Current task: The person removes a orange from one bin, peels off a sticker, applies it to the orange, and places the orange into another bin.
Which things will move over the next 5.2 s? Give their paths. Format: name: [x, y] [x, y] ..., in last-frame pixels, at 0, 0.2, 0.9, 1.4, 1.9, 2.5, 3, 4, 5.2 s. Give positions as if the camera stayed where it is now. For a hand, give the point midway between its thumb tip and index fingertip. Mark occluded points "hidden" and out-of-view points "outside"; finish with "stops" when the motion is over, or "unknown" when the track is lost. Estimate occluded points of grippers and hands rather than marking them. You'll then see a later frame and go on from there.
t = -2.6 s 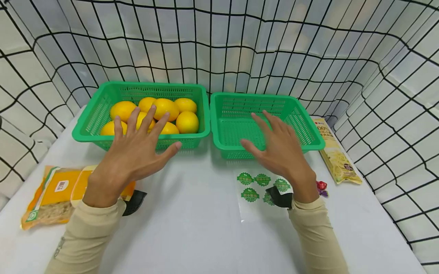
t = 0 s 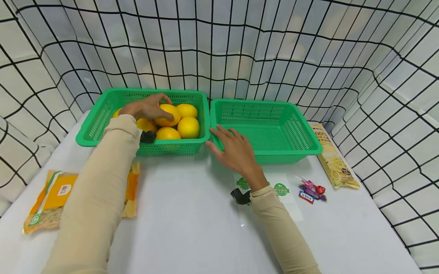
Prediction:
yellow-orange citrus fruit: [169, 116] [168, 113] [186, 161] [205, 195] stops
left hand: [166, 112] [165, 107] [180, 158] [196, 192] [197, 190] [196, 192] [195, 192] stops

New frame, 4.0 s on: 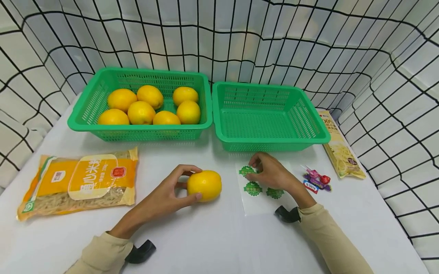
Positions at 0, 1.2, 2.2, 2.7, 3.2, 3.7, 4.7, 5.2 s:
yellow-orange citrus fruit: [204, 186] [205, 185] [205, 184] [204, 185] [204, 185] [204, 185] [205, 185] [231, 179]
round green sticker: [247, 171] [246, 171] [205, 182] [204, 181] [204, 181] [204, 181] [207, 182] [236, 177]
left hand: [193, 183] [193, 183] [191, 182] [191, 182] [193, 184] [193, 181] [189, 182] [204, 150]
right hand: [240, 171] [238, 169] [201, 176] [199, 184] [205, 184] [201, 182] [193, 186] [220, 178]

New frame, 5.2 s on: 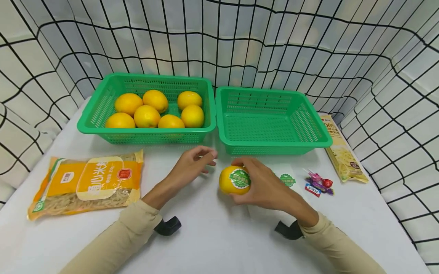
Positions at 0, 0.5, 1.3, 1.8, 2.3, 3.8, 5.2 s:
yellow-orange citrus fruit: [235, 181] [266, 129] [236, 115] stops
round green sticker: [239, 179] [274, 125] [234, 107] [238, 107] stops
left hand: [208, 153] [218, 142] [217, 143] [217, 144] [217, 144] [186, 120] [186, 96]
right hand: [223, 180] [253, 129] [223, 112] [225, 111] [225, 111] [218, 138] [220, 142]

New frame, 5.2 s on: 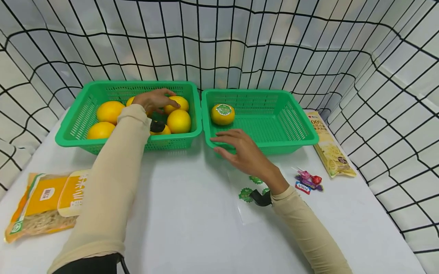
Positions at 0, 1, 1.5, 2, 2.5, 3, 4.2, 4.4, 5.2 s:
yellow-orange citrus fruit: [177, 105] [168, 90] [186, 167] [198, 189] [197, 186] stops
round green sticker: [246, 195] [246, 195] [246, 195] [246, 195] [246, 195] [245, 195] [199, 186] [199, 184] [196, 180]
left hand: [171, 100] [163, 84] [181, 163] [193, 184] [187, 183] stops
right hand: [206, 146] [210, 147] [212, 148] [216, 144] [234, 191] [237, 195] [193, 182] [192, 182] [195, 183]

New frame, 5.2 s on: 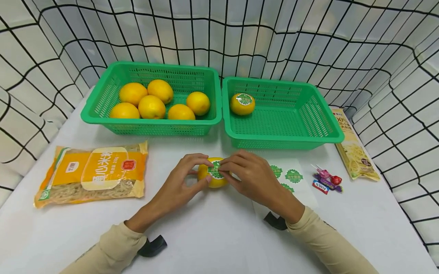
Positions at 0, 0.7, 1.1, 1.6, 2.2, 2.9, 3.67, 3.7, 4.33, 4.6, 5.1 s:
yellow-orange citrus fruit: [214, 173] [214, 174] [214, 174] [215, 175] [214, 176] [233, 177] [277, 107] [276, 106] [267, 107] stops
round green sticker: [216, 170] [216, 171] [217, 172] [219, 174] [219, 174] [239, 177] [279, 101] [278, 101] [268, 102] stops
left hand: [203, 172] [204, 169] [205, 173] [203, 172] [201, 169] [210, 156] [226, 143] stops
right hand: [213, 173] [216, 173] [216, 175] [214, 178] [214, 178] [221, 176] [264, 104] [263, 104] [253, 104] [254, 103] [257, 103]

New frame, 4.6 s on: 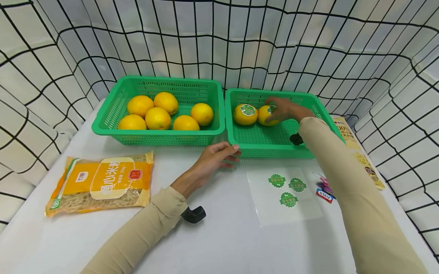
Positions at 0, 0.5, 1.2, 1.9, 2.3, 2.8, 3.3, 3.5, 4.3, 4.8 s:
yellow-orange citrus fruit: [202, 114] [202, 114] [202, 114] [202, 114] [202, 115] [198, 106] [201, 123] [210, 157] [219, 183] [219, 182]
left hand: [229, 151] [229, 151] [214, 157] [194, 100] [200, 107] [199, 103] [201, 120] [209, 156] [212, 182] [212, 181]
right hand: [256, 112] [259, 112] [249, 126] [228, 148] [228, 147] [228, 147] [230, 148] [231, 148] [258, 154] [268, 178]

